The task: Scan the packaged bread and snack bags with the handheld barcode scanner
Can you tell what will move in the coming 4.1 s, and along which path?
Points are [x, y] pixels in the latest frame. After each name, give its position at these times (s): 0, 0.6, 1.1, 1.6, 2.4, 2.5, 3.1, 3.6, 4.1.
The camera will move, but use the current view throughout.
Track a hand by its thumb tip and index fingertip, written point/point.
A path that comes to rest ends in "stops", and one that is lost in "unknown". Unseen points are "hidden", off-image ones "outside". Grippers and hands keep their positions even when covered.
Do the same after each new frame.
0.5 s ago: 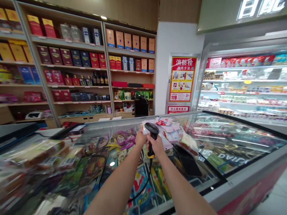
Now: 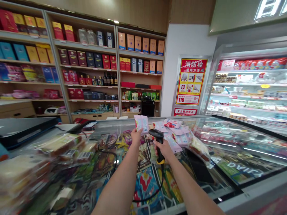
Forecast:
black and yellow barcode scanner: [158, 142] [156, 144] [153, 147] [104, 163] [99, 161] [115, 155] [161, 139] [165, 137] [156, 145]
pink strawberry snack bag: [142, 124] [142, 124] [136, 127] [64, 139] [12, 166] stops
clear-wrapped sandwich bread: [151, 127] [151, 127] [151, 127] [151, 127] [151, 127] [151, 127] [151, 127] [154, 133] [137, 138]
left hand: [142, 128]/[140, 127] [143, 128]/[140, 126] [138, 131]/[136, 130] [62, 143]/[53, 136] [52, 158]/[43, 147] [82, 151]/[80, 142] [150, 137]/[144, 134] [154, 140]/[148, 135] [134, 145]/[132, 133]
right hand: [152, 140]/[155, 142] [150, 144]/[153, 145] [147, 145]/[151, 149] [93, 163]/[101, 169] [86, 161]/[96, 166] [104, 153]/[111, 160] [155, 138]/[158, 141] [159, 136]/[162, 138] [151, 144]/[153, 149]

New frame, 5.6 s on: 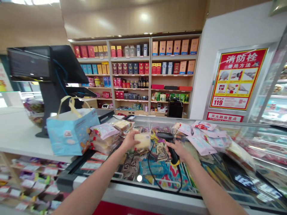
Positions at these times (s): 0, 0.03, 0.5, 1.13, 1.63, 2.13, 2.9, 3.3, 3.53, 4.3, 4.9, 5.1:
black and yellow barcode scanner: [169, 144] [168, 145] [155, 149] [179, 144] [199, 129] [206, 128] [199, 130] [192, 133] [185, 139] [181, 142] [165, 139] [157, 141]
clear-wrapped sandwich bread: [142, 141] [139, 142] [130, 147] [129, 146] [124, 146] [124, 146] [124, 146] [124, 146] [124, 146] [124, 146] [124, 146] hidden
pink strawberry snack bag: [185, 129] [185, 129] [185, 129] [185, 129] [185, 129] [186, 127] [182, 135] [172, 129] [163, 124] [164, 124] [139, 136] [126, 147]
left hand: [138, 143]/[139, 134] [135, 144]/[137, 135] [124, 148]/[129, 140] [124, 148]/[130, 144] [179, 130]/[174, 126] [186, 127]/[183, 123] [183, 144]/[176, 139] [169, 133]/[168, 132] [160, 130]/[160, 127] [164, 130]/[162, 128] [144, 139]/[142, 139] [135, 147]/[132, 147]
right hand: [164, 142]/[167, 146] [163, 143]/[166, 146] [148, 151]/[153, 150] [173, 143]/[176, 144] [194, 126]/[195, 129] [199, 127]/[198, 134] [194, 127]/[195, 131] [189, 130]/[189, 133] [181, 137]/[182, 140] [175, 141]/[178, 145] [161, 140]/[163, 142] [152, 142]/[154, 142]

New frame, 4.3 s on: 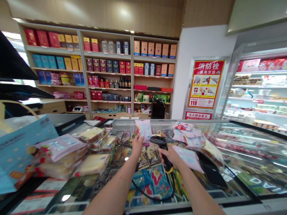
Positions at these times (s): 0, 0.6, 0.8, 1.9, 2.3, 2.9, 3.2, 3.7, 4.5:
black and yellow barcode scanner: [162, 148] [144, 149] [135, 152] [166, 138] [169, 140] [169, 140] [168, 141] [168, 143] [124, 152]
pink strawberry snack bag: [144, 130] [113, 149] [94, 166] [100, 160] stops
clear-wrapped sandwich bread: [159, 136] [159, 136] [159, 136] [159, 136] [158, 137] [151, 126] [151, 126] [151, 126] [98, 145]
left hand: [145, 136]/[143, 133] [121, 150]/[118, 149] [109, 163]/[105, 163] unknown
right hand: [156, 148]/[159, 151] [139, 151]/[143, 152] [128, 155]/[132, 154] [160, 138]/[163, 140] [163, 138]/[166, 140] [164, 139]/[166, 141] [162, 141]/[164, 142] [161, 143]/[164, 145] [115, 153]/[121, 154]

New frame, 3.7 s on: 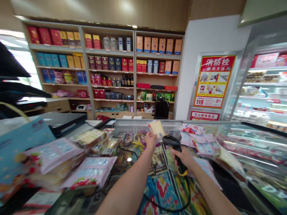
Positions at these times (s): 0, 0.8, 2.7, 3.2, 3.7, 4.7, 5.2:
black and yellow barcode scanner: [176, 149] [126, 163] [179, 138] [176, 149] [172, 154] [173, 151] [172, 152]
clear-wrapped sandwich bread: [157, 130] [100, 150] [91, 166] stops
pink strawberry snack bag: [206, 170] [206, 170] [161, 138] [158, 136] [158, 136] [154, 131] [154, 131]
left hand: [157, 135]/[153, 132] [101, 155]/[100, 146] [158, 136]/[156, 134] [152, 138]/[151, 135] [151, 138]/[151, 134] [154, 140]/[150, 134] [154, 140]/[151, 133]
right hand: [169, 150]/[172, 151] [116, 165]/[123, 164] [174, 138]/[176, 141] [169, 151]/[174, 151] [167, 159]/[170, 156] [167, 153]/[171, 154] [167, 154]/[171, 155]

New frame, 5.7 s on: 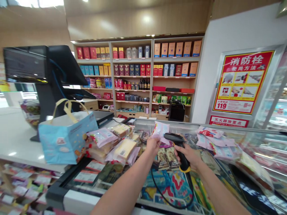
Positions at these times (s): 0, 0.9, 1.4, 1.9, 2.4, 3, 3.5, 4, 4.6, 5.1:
black and yellow barcode scanner: [178, 147] [132, 144] [188, 145] [246, 159] [244, 161] [202, 151] [200, 154] [199, 154] [171, 147] [165, 148]
pink strawberry snack bag: [161, 132] [109, 134] [112, 131] stops
clear-wrapped sandwich bread: [253, 169] [253, 169] [253, 169] [253, 169] [219, 155] [177, 133] [177, 134] [174, 134] [150, 137] [144, 139]
left hand: [160, 138]/[157, 133] [111, 139]/[117, 135] [163, 146]/[164, 144] unknown
right hand: [173, 146]/[176, 149] [125, 146]/[130, 147] [182, 143]/[182, 144] [239, 155]/[236, 155] [235, 156]/[234, 158] [195, 149]/[198, 153] [194, 153]/[198, 157] [192, 152]/[194, 154] [166, 148]/[169, 149] [159, 149]/[163, 150]

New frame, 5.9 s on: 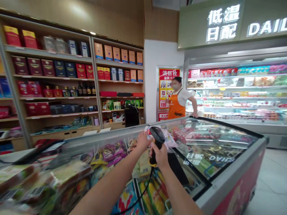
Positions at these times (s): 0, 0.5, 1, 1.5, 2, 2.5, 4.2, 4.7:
black and yellow barcode scanner: [156, 141] [159, 139] [162, 140] [161, 141] [159, 142] [152, 146] [129, 166] [85, 196]
pink strawberry snack bag: [148, 133] [147, 136] [147, 139] [146, 142] [141, 142] [130, 141] [101, 155] outside
right hand: [151, 142]/[153, 146] [152, 143]/[154, 141] [155, 141]/[156, 143] [154, 142]/[156, 148] [154, 143]/[155, 148] [146, 148]/[149, 147] [122, 167]/[126, 173] [69, 202]/[79, 198]

